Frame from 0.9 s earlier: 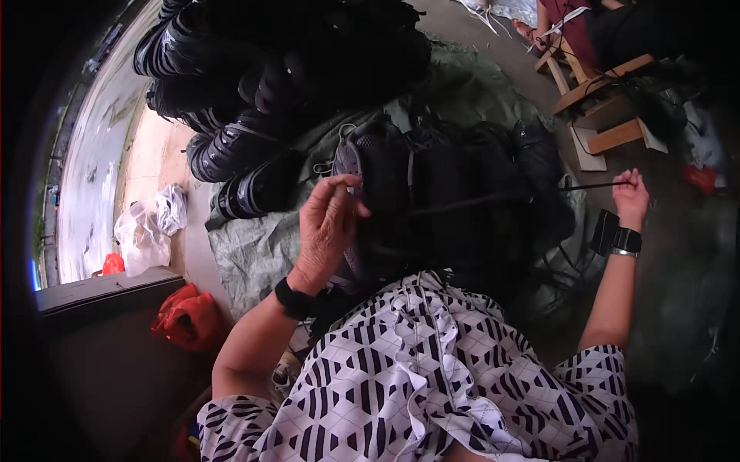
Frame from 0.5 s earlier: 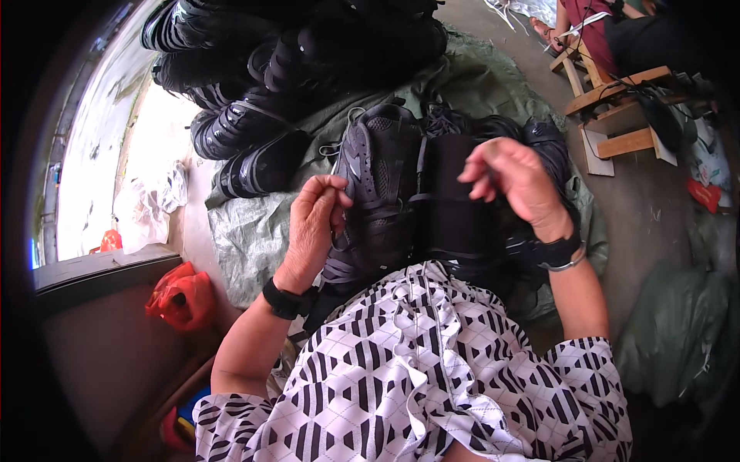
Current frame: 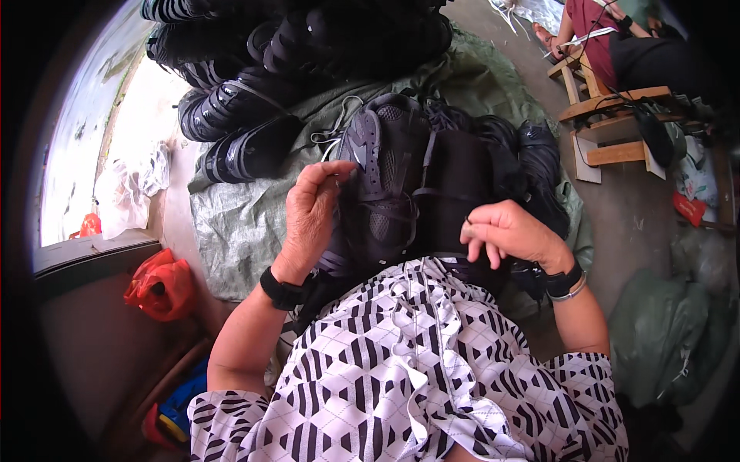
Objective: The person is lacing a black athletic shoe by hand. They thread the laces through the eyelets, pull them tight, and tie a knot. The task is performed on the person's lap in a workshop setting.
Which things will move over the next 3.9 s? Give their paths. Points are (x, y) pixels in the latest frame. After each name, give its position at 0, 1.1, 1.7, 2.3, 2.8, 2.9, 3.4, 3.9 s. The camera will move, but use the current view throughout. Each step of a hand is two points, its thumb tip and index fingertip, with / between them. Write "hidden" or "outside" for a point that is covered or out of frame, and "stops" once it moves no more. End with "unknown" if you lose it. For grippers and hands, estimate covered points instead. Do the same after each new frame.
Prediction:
black athletic shoe upper: (385, 182) (383, 171) (385, 160) (378, 157) (379, 160) (374, 160) (390, 186) (382, 168)
dark flat shoelace: (434, 194) (395, 188) (390, 189) (378, 187) (391, 190) (389, 188) (367, 189) (429, 92)
left hand: (333, 177)/(346, 163) (366, 202)/(359, 206) (374, 203)/(366, 201) (369, 205)/(370, 174) (376, 209)/(376, 191) (376, 209)/(377, 193) (367, 205)/(370, 195) (399, 136)/(399, 113)
right hand: (466, 231)/(466, 247) (387, 172)/(387, 190) (387, 183)/(396, 208) (382, 195)/(384, 199) (389, 190)/(389, 198) (389, 195)/(390, 201) (388, 197)/(386, 192) (452, 67)/(456, 75)

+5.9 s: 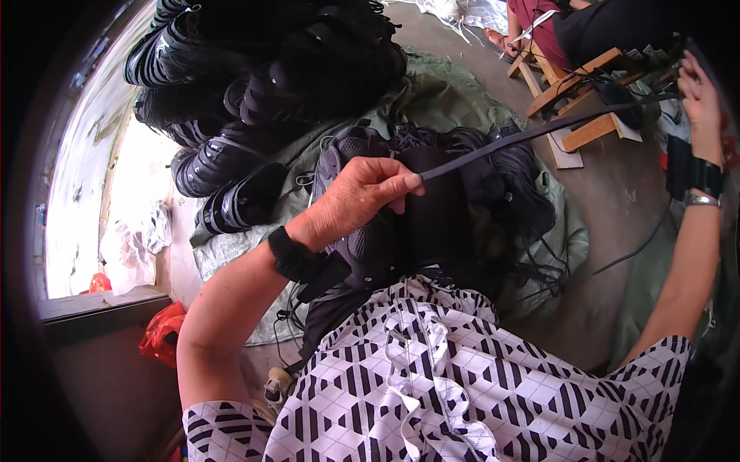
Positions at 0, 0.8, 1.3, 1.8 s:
dark flat shoelace: (509, 141) (372, 206) (378, 197) (379, 201)
left hand: (415, 176)/(416, 197) (329, 242)/(321, 238) (347, 231)/(335, 226) (348, 221)/(344, 213)
right hand: (687, 61)/(679, 45) (384, 218)/(399, 224) (386, 216)/(399, 226) (396, 222)/(398, 224)

